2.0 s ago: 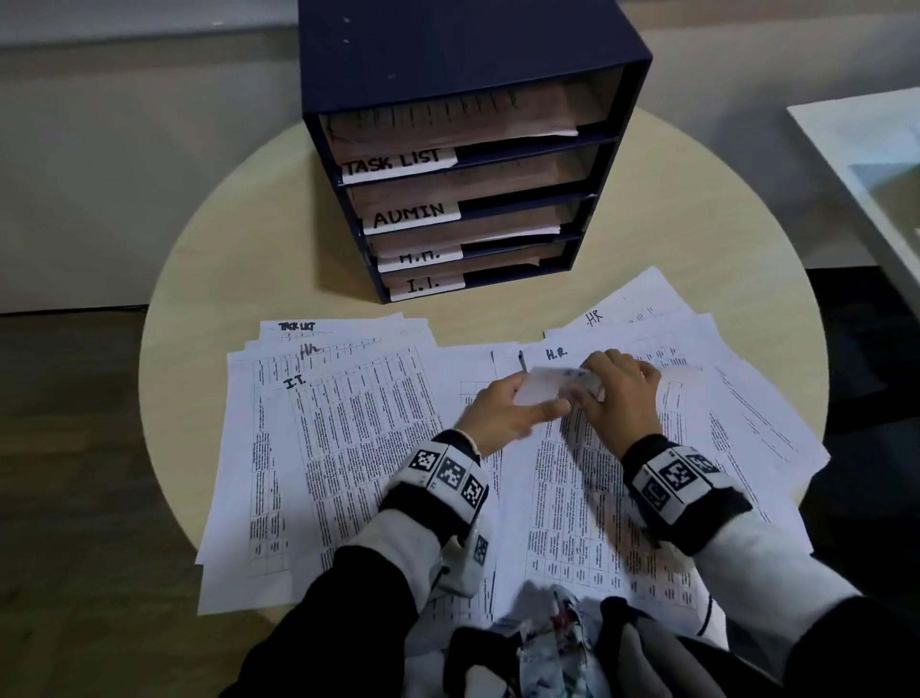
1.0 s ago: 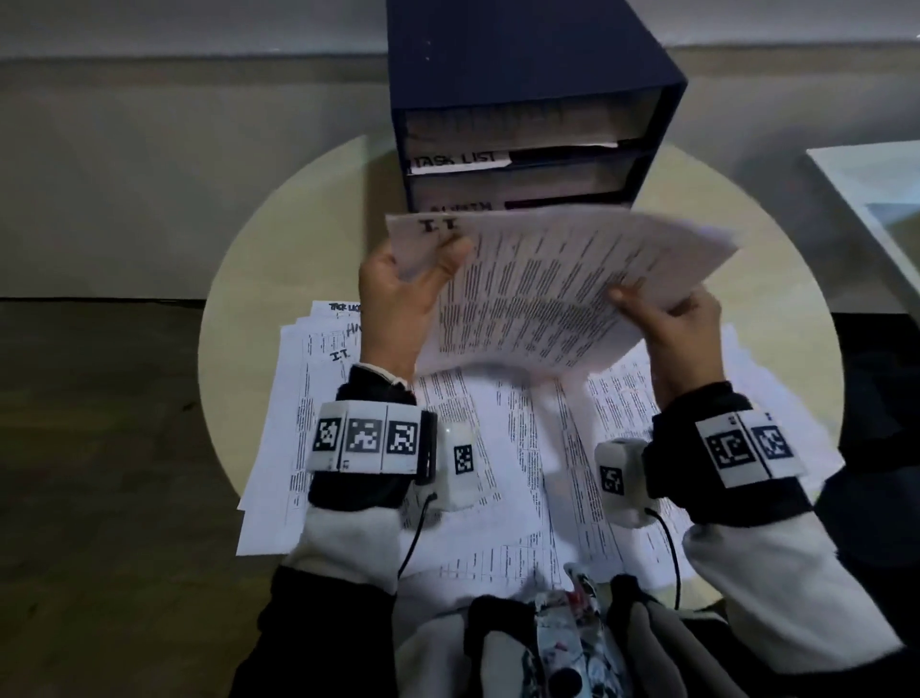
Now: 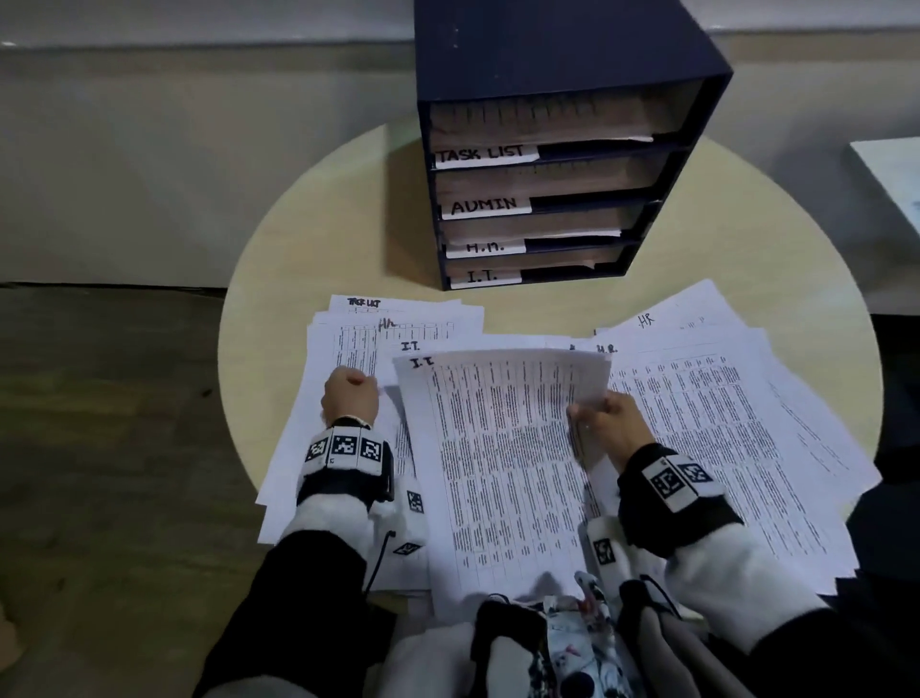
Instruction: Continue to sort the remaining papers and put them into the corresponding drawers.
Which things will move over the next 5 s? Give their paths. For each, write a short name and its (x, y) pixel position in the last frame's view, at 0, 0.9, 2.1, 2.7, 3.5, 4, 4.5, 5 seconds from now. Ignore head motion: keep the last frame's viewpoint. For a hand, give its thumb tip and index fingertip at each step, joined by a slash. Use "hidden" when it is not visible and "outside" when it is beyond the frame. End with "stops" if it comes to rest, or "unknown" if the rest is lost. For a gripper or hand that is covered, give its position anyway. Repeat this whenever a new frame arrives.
printed papers marked I.T.: (510, 468) (525, 340) (596, 309) (554, 346) (554, 298) (571, 363) (549, 278) hidden
left hand: (367, 383)/(369, 381) (412, 189)/(437, 210) (504, 286)/(496, 287) (465, 308)/(461, 298) (466, 295)/(472, 295) (474, 317)/(487, 314) (481, 291)/(478, 294) (476, 277)/(495, 284)
right hand: (570, 409)/(569, 409) (615, 313)/(623, 284) (685, 288)/(705, 283) (639, 368)/(626, 355) (652, 349)/(646, 333) (668, 423)/(655, 410) (624, 303)/(614, 282) (604, 268)/(599, 259)

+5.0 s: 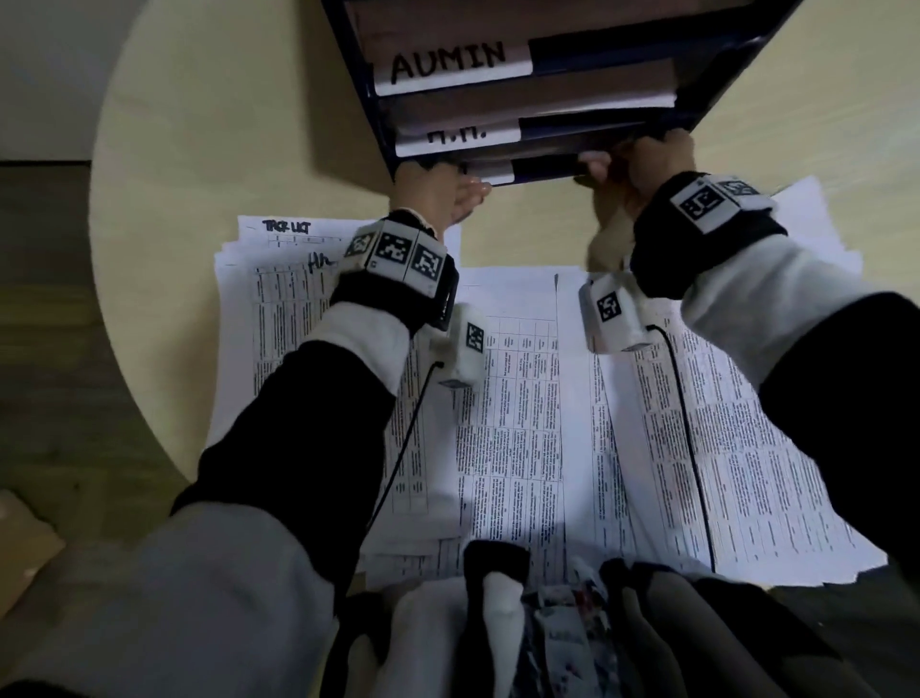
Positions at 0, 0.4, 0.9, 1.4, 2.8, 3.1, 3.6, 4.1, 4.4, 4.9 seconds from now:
printed papers marked H.R.: (726, 432) (726, 432) (726, 432) (726, 432) (733, 453) (731, 459) (732, 465) (608, 367) (598, 348) (588, 296)
left hand: (446, 176)/(475, 184) (468, 178)/(480, 183) (423, 120)/(431, 134) (441, 144)/(474, 143) (611, 340)/(638, 320) (665, 311)/(623, 304) (654, 316)/(627, 345) (480, 136)/(477, 202) (425, 125)/(440, 160) (498, 194)/(424, 144)
right hand: (637, 154)/(631, 142) (617, 156)/(617, 148) (616, 86)/(609, 103) (592, 112)/(593, 120) (645, 366)/(651, 279) (645, 355)/(657, 308) (644, 331)/(650, 305) (715, 261)/(784, 192) (702, 287)/(717, 262) (681, 274)/(727, 224)

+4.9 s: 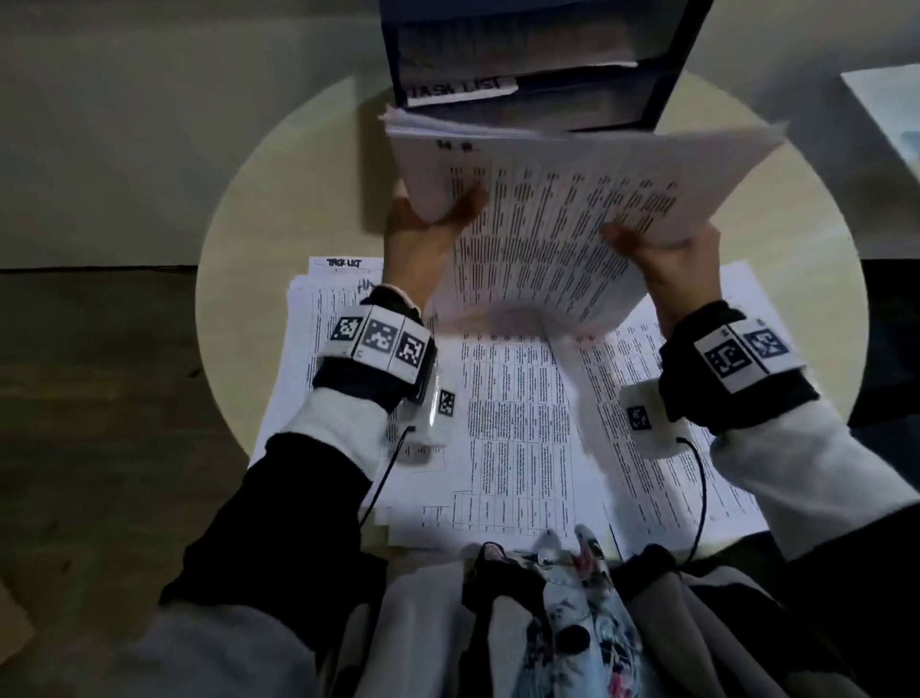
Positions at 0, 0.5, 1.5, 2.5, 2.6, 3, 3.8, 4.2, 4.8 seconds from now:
printed papers marked H.R.: (546, 230) (527, 317) (522, 374) (581, 229) (570, 271) (534, 287) (516, 179) hidden hidden
left hand: (494, 184)/(451, 177) (354, 302)/(296, 287) (431, 242)/(449, 260) (487, 187)/(455, 175) (482, 219)/(471, 207) (459, 233)/(444, 237) (437, 211)/(467, 225) (453, 194)/(474, 206) (505, 260)/(517, 260)
right hand: (602, 229)/(620, 197) (586, 283)/(598, 299) (577, 332)/(587, 334) (712, 146)/(730, 146) (678, 182)/(704, 166) (636, 310)/(634, 306) (589, 194)/(599, 168) (591, 157)/(584, 150) (591, 232)/(583, 224)

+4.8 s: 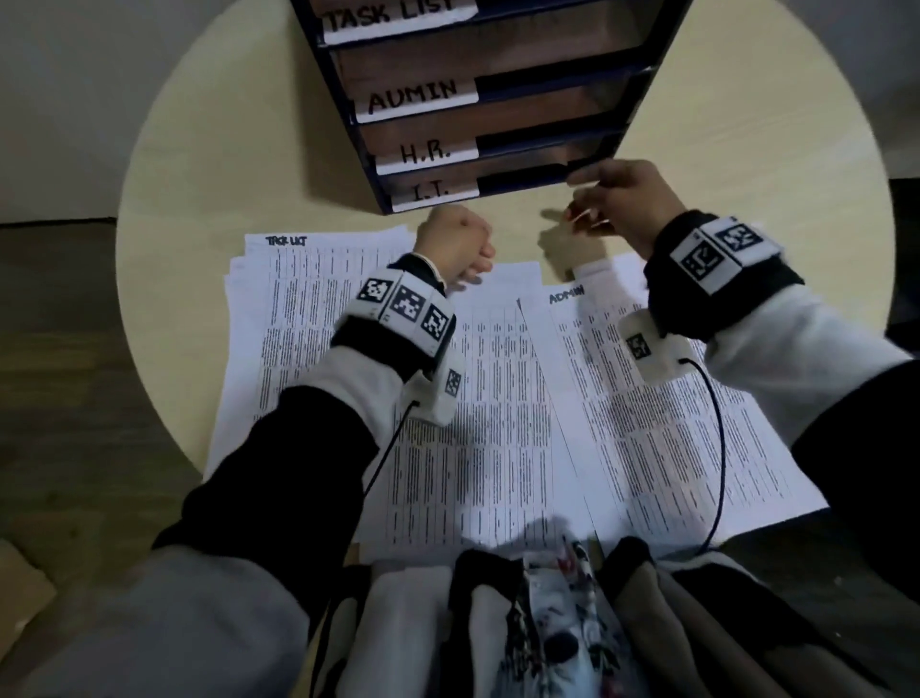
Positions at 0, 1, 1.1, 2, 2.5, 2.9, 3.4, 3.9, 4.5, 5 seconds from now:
printed papers marked ADMIN: (654, 417) (571, 437) (569, 449) (516, 381) (503, 249) (508, 141) (511, 279) (511, 313) (505, 202) (484, 58)
left hand: (477, 236)/(489, 238) (436, 279)/(416, 271) (433, 319)/(376, 279) (447, 252)/(435, 266) (389, 164)/(391, 145) (362, 58)/(340, 30) (420, 188)/(395, 182) (422, 226)/(402, 232) (385, 107)/(390, 121) (383, 112)/(391, 123)
right hand: (580, 197)/(570, 189) (569, 328)/(574, 324) (575, 341)/(566, 343) (528, 263)/(548, 258) (581, 238)/(646, 206) (639, 128)/(663, 87) (630, 190)/(635, 180) (595, 332)/(593, 311) (608, 293)/(603, 262) (592, 76)/(599, 29)

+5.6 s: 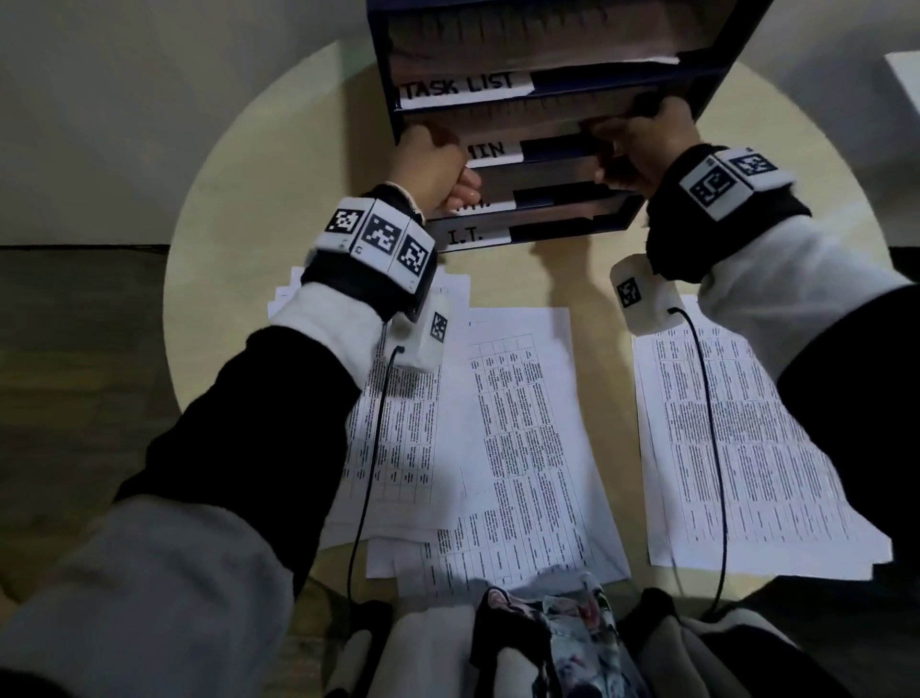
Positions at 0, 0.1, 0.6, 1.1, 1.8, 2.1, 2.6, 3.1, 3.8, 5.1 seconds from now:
papers marked TASK LIST in red: (747, 439) (747, 439) (746, 457) (728, 444) (632, 433) (581, 435) (575, 443) (561, 442) (533, 480) (659, 305)
papers marked TASK LIST in black: (395, 425) (395, 425) (395, 425) (387, 379) (445, 390) (435, 397) (457, 409) (454, 377) hidden hidden
second set of papers marked ADMIN: (517, 446) (517, 446) (517, 446) (562, 474) hidden hidden hidden hidden (583, 568) (583, 568)
left hand: (456, 152)/(464, 155) (455, 165)/(463, 153) (507, 407)/(486, 302) (529, 424)/(526, 318) (438, 350)/(354, 287) (434, 346)/(401, 293) (460, 347)/(408, 309) (439, 312)/(445, 302) (441, 314)/(440, 304) (468, 170)/(458, 135)
right hand: (590, 123)/(613, 122) (609, 135)/(621, 135) (655, 342)/(638, 288) (601, 311)/(605, 313) (529, 204)/(542, 226) (497, 238)/(497, 259) (571, 276)/(561, 275) (591, 338)/(592, 330) (575, 395)/(560, 376) (793, 164)/(837, 127)

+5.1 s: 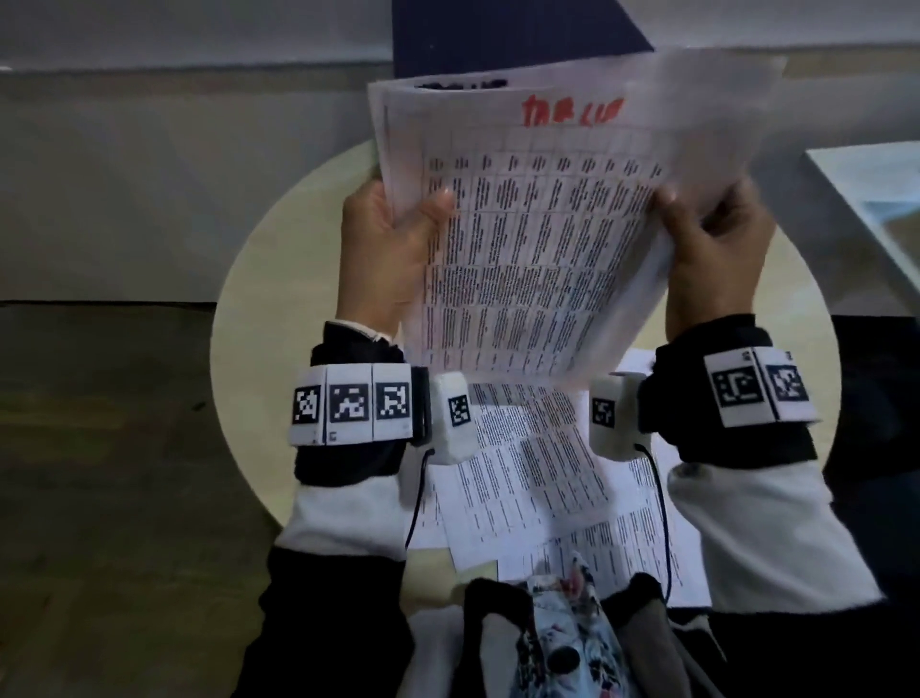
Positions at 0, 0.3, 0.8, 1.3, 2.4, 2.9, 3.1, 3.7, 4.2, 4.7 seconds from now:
papers marked TASK LIST in red: (539, 230) (541, 307) (532, 287) (524, 200) (530, 124) (517, 127) hidden hidden hidden hidden
second set of papers marked ADMIN: (525, 461) (525, 461) (525, 461) (525, 461) (525, 461) (525, 461) (511, 407) (513, 437) (509, 457) (501, 457)
left hand: (451, 190)/(446, 172) (467, 262)/(461, 238) (452, 239)/(448, 234) (433, 168)/(435, 176) (482, 175)/(457, 151) (460, 335)/(432, 289) (460, 393)/(420, 336) (449, 367)/(464, 372) (429, 363)/(415, 328) (438, 337)/(437, 315)
right hand: (658, 189)/(682, 167) (638, 214)/(680, 211) (623, 256)/(632, 242) (625, 267)/(624, 256) (563, 140)/(595, 149) (536, 238)/(576, 194) (511, 362)/(516, 329) (531, 380)/(515, 337) (536, 386)/(535, 384) (527, 399)/(526, 368)

